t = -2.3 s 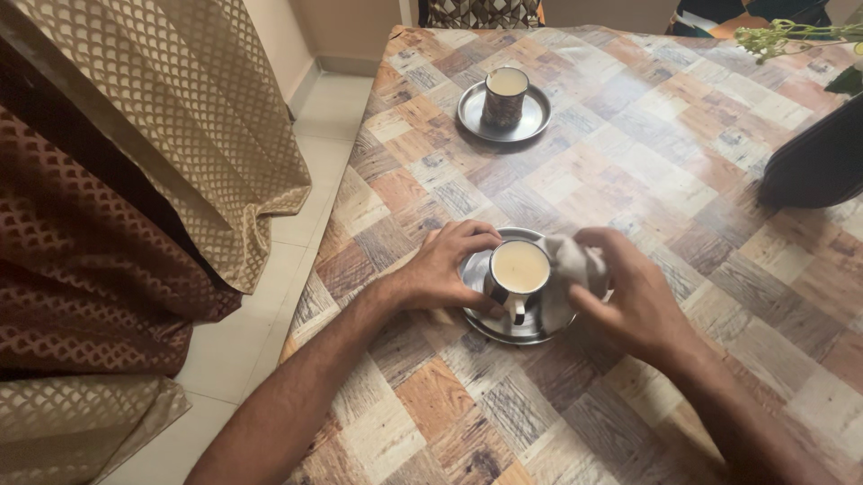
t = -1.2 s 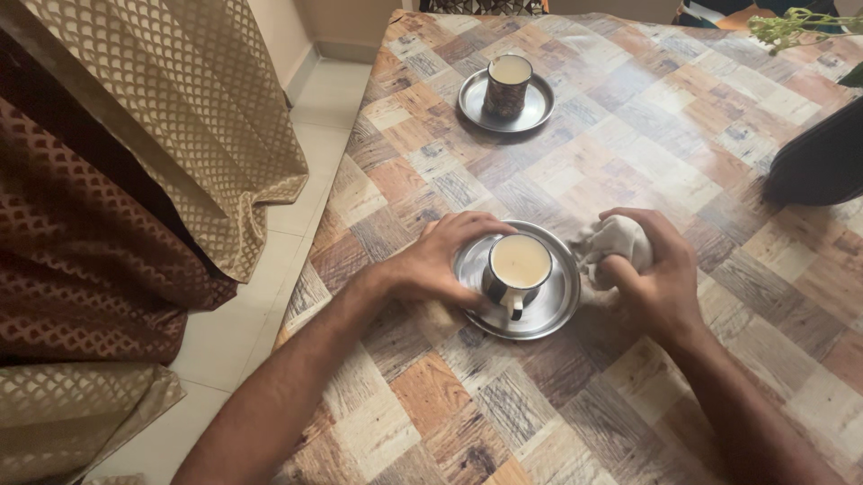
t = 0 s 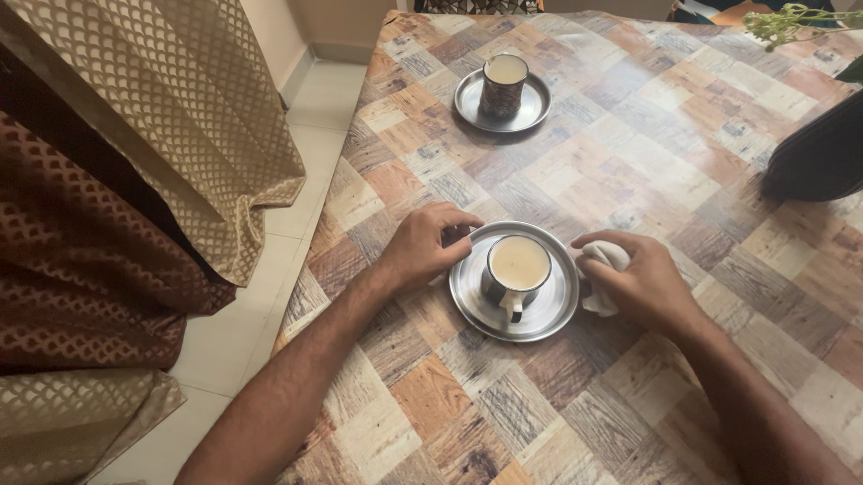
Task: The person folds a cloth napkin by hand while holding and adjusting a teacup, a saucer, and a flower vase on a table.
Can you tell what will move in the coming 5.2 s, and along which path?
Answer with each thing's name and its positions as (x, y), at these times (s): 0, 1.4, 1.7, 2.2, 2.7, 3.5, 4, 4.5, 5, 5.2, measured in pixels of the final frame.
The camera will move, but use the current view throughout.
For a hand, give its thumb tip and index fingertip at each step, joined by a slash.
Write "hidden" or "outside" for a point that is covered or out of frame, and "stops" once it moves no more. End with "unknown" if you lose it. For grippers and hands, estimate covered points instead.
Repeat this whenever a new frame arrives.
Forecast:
white cloth napkin: (603, 272) (601, 271) (601, 270) (609, 272) (641, 297) (598, 322) stops
left hand: (468, 244)/(478, 228) (453, 224)/(465, 210) (458, 214)/(459, 195) (566, 262)/(565, 225) (584, 279)/(570, 227) (529, 290)/(512, 219) (529, 290)/(509, 225) (540, 288)/(506, 221) (539, 290)/(507, 220) (532, 269)/(502, 213)
right hand: (583, 265)/(577, 247) (584, 263)/(584, 255) (584, 259)/(585, 252) (593, 262)/(595, 255) (617, 284)/(626, 271) (572, 326)/(568, 290) (574, 328)/(570, 289) stops

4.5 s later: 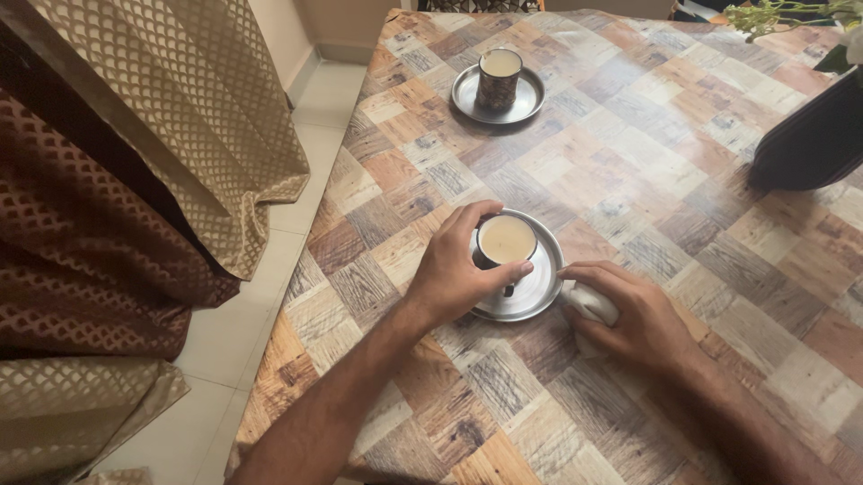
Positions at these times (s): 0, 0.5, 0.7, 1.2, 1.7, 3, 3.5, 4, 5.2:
white cloth napkin: (591, 306) (591, 304) (590, 304) (595, 308) (594, 307) (693, 253) (689, 255) (703, 270) (760, 338)
left hand: (529, 270)/(498, 207) (527, 272)/(498, 206) (522, 251)/(493, 199) (479, 210)/(468, 192) (517, 233)/(500, 186) (683, 257)/(675, 233) (684, 265)/(669, 235) (717, 271)/(693, 233) (751, 277)/(736, 275)
right hand: (564, 314)/(561, 278) (566, 313)/(561, 276) (565, 314)/(557, 275) (564, 310)/(567, 279) (566, 305)/(573, 272) (672, 245)/(675, 228) (669, 257)/(672, 237) (681, 277)/(689, 240) (793, 324)/(770, 295)

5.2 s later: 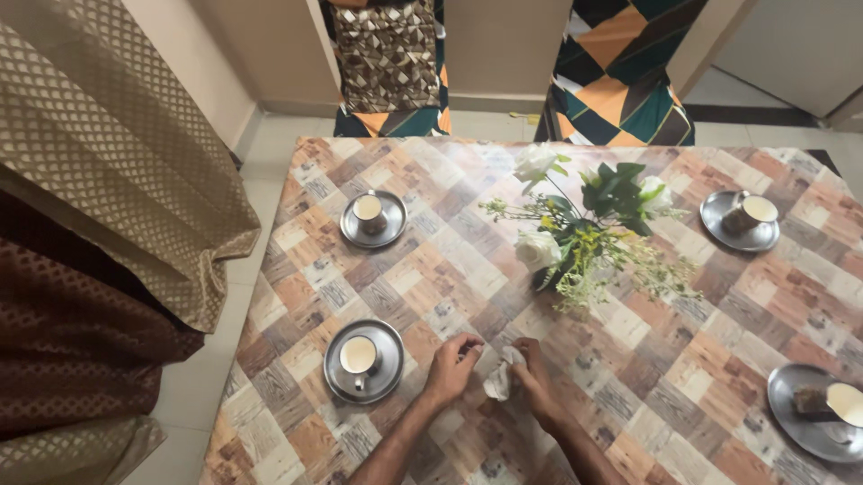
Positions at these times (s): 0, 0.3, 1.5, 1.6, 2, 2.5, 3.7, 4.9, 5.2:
white cloth napkin: (502, 375) (505, 365) (578, 355) (587, 356) (607, 356) (611, 350) (592, 283) (573, 270) (576, 265)
left hand: (480, 348)/(480, 344) (495, 348)/(498, 340) (539, 344)/(535, 334) (543, 346)/(542, 336) (565, 348)/(563, 340) (574, 338)/(566, 331) (557, 306)/(511, 290) (559, 283)/(506, 257) (560, 280)/(504, 251)
right hand: (513, 366)/(513, 347) (516, 360)/(519, 346) (588, 346)/(589, 333) (596, 345)/(596, 334) (614, 347)/(609, 335) (619, 341)/(613, 329) (585, 282)/(590, 272) (581, 267)/(584, 251) (583, 262)/(587, 247)

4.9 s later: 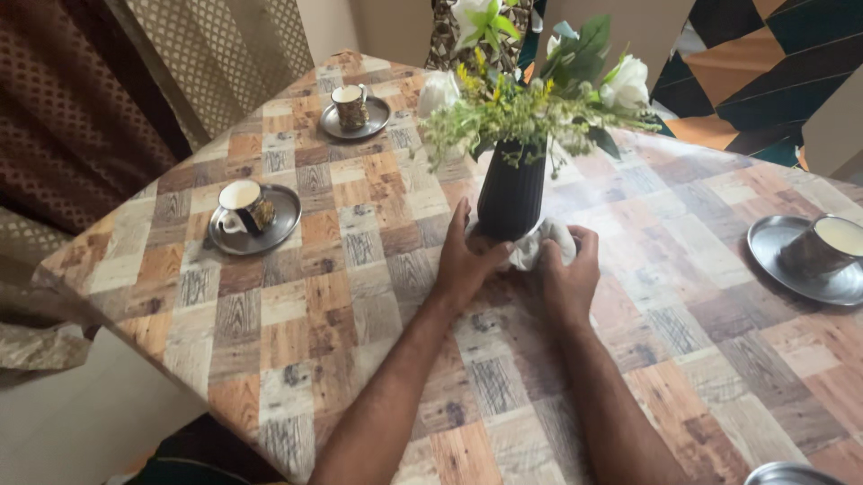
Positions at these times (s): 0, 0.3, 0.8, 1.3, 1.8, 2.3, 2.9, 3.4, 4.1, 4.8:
white cloth napkin: (542, 245) (548, 240) (534, 247) (535, 248) (548, 246) (549, 248) (549, 249) (538, 268) (527, 299) (569, 409)
black ribbed vase with flowers: (512, 189) (512, 189) (505, 203) (504, 204) (504, 215) (499, 239) stops
left hand: (513, 249)/(466, 199) (514, 242)/(468, 193) (516, 237)/(470, 197) (522, 242)/(483, 193) (520, 257)/(480, 205) (514, 284)/(476, 220) (513, 282)/(477, 216) (512, 280)/(478, 218) (492, 308)/(429, 255) (550, 392)/(555, 379)
right hand: (551, 242)/(567, 229) (556, 237)/(571, 223) (542, 240)/(555, 225) (539, 243)/(553, 231) (561, 240)/(574, 236) (554, 240)/(568, 235) (550, 244)/(563, 233) (543, 265)/(558, 250) (536, 294)/(557, 282) (573, 411)/(589, 389)

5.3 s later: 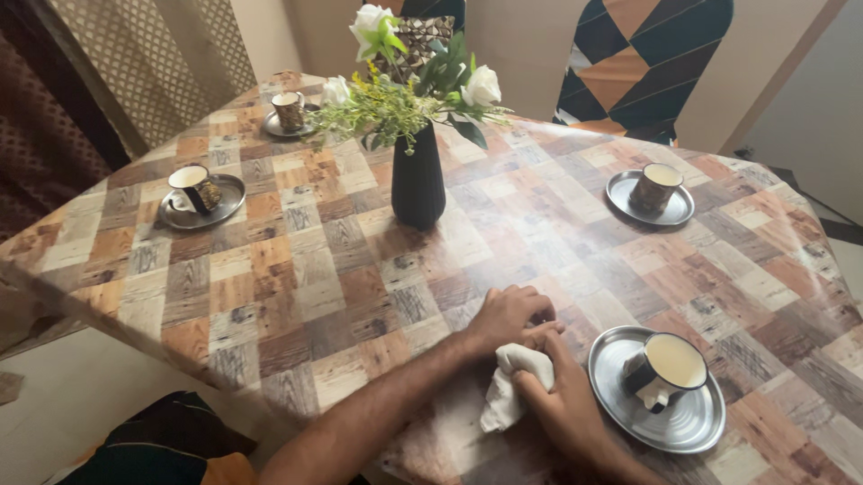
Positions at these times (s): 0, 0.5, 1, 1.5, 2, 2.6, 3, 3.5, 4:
white cloth napkin: (514, 383) (526, 394) (529, 391) (530, 392) (528, 394) (522, 408) (554, 418) (641, 324) (634, 317)
dark patterned teacup: (665, 369) (665, 369) (665, 369) (665, 369) (663, 374) (607, 345) (575, 329) (565, 329) hidden
round steel saucer: (657, 389) (657, 389) (657, 389) (666, 404) (654, 396) (601, 365) (569, 347) (561, 349) (568, 366)
left hand: (557, 332)/(549, 319) (602, 361)/(581, 347) (611, 367)/(583, 350) (604, 363)/(592, 348) (596, 355)/(596, 339) (552, 327)/(552, 313) (527, 314)/(523, 301) (519, 316)/(512, 302) (592, 348)/(579, 346)
right hand: (519, 374)/(522, 354) (532, 392)/(537, 363) (539, 390)/(545, 357) (539, 389)/(546, 358) (536, 392)/(542, 360) (529, 410)/(527, 366) (559, 416)/(565, 374) (651, 316)/(649, 308) (643, 310)/(638, 307)

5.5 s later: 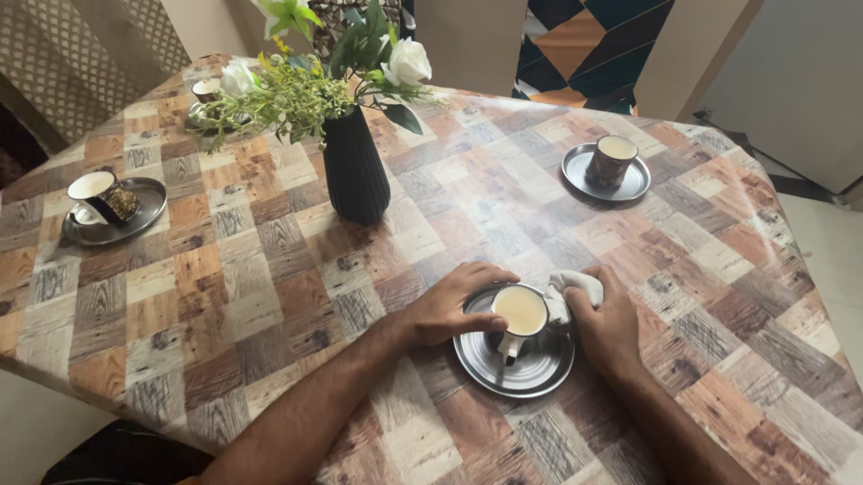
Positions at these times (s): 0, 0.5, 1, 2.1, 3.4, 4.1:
left hand: (506, 330)/(517, 281) (504, 356)/(510, 297) (515, 351)/(514, 292) (497, 345)/(512, 294) (487, 288)/(485, 288) (500, 286)/(497, 261)
right hand: (572, 290)/(578, 281) (567, 293)/(574, 282) (575, 289)/(581, 281) (579, 299)/(587, 278) (552, 302)/(561, 282) (548, 300)/(567, 272)

